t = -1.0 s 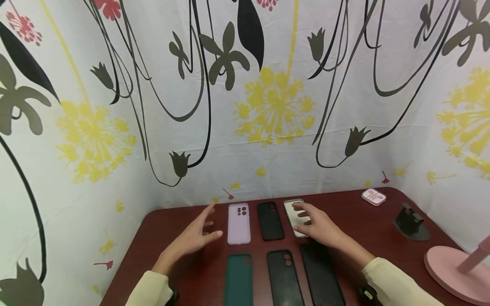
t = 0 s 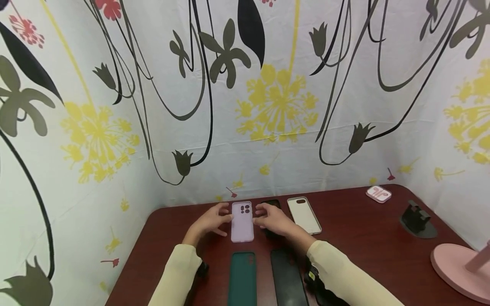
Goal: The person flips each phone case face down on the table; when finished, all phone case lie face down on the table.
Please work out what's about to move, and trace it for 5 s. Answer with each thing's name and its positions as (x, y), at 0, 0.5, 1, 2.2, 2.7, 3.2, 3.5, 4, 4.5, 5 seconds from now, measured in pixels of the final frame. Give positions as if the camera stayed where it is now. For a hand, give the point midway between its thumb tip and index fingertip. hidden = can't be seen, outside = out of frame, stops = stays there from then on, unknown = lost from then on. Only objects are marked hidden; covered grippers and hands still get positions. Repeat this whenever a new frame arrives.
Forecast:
left hand: (235, 210) (237, 210) (235, 208) (240, 201) (247, 205) (249, 206) (247, 206) (239, 211) stops
right hand: (259, 214) (251, 218) (248, 219) (246, 213) (248, 210) (253, 210) (254, 211) (255, 213) (251, 219) (253, 220)

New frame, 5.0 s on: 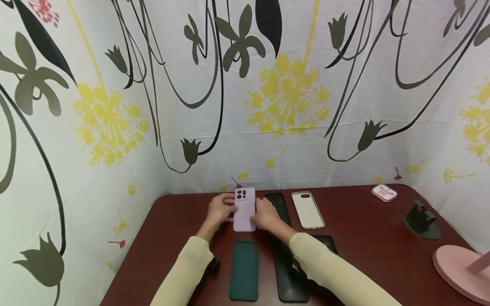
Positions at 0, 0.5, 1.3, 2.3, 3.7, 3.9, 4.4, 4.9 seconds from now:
left hand: (241, 201) (242, 204) (240, 199) (268, 199) (270, 191) (271, 190) (273, 190) (276, 193)
right hand: (257, 211) (259, 217) (259, 211) (284, 208) (273, 208) (273, 208) (277, 207) (278, 204)

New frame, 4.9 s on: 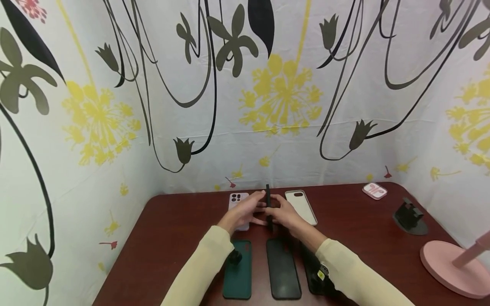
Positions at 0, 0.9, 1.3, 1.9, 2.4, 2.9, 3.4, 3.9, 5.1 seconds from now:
left hand: (270, 192) (268, 198) (264, 197) (264, 198) (264, 200) (264, 207) (262, 207) (262, 198) (296, 199)
right hand: (272, 203) (277, 202) (280, 202) (280, 208) (279, 209) (279, 210) (278, 211) (281, 200) (313, 202)

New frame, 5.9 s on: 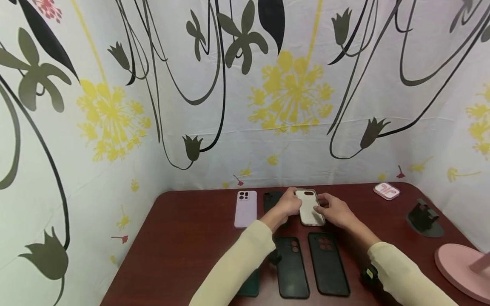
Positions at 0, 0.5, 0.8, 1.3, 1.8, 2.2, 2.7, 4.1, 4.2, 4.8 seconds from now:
left hand: (302, 196) (300, 195) (301, 192) (307, 189) (313, 191) (313, 193) (313, 195) (305, 196) stops

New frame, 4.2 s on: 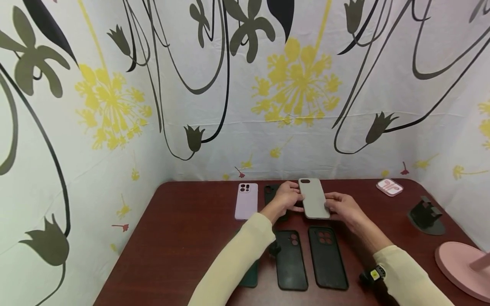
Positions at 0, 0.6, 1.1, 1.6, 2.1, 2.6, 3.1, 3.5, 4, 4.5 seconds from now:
left hand: (307, 191) (307, 192) (303, 200) (305, 204) (303, 192) (311, 199) (321, 225) (322, 238) stops
right hand: (328, 198) (327, 201) (327, 202) (325, 201) (326, 200) (330, 209) (333, 226) (337, 234) (338, 242) (339, 238)

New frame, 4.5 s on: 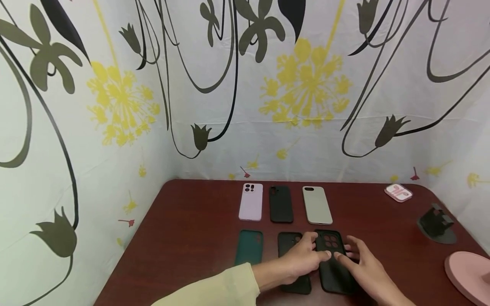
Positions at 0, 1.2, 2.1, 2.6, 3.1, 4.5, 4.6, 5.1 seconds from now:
large black phone case with a printed back: (334, 262) (337, 259) (331, 258) (322, 257) (324, 258) (332, 256) stops
left hand: (330, 245) (337, 248) (334, 244) (324, 242) (319, 242) (327, 240) (326, 240) (327, 247)
right hand: (345, 242) (350, 235) (341, 241) (332, 251) (334, 251) (346, 246) stops

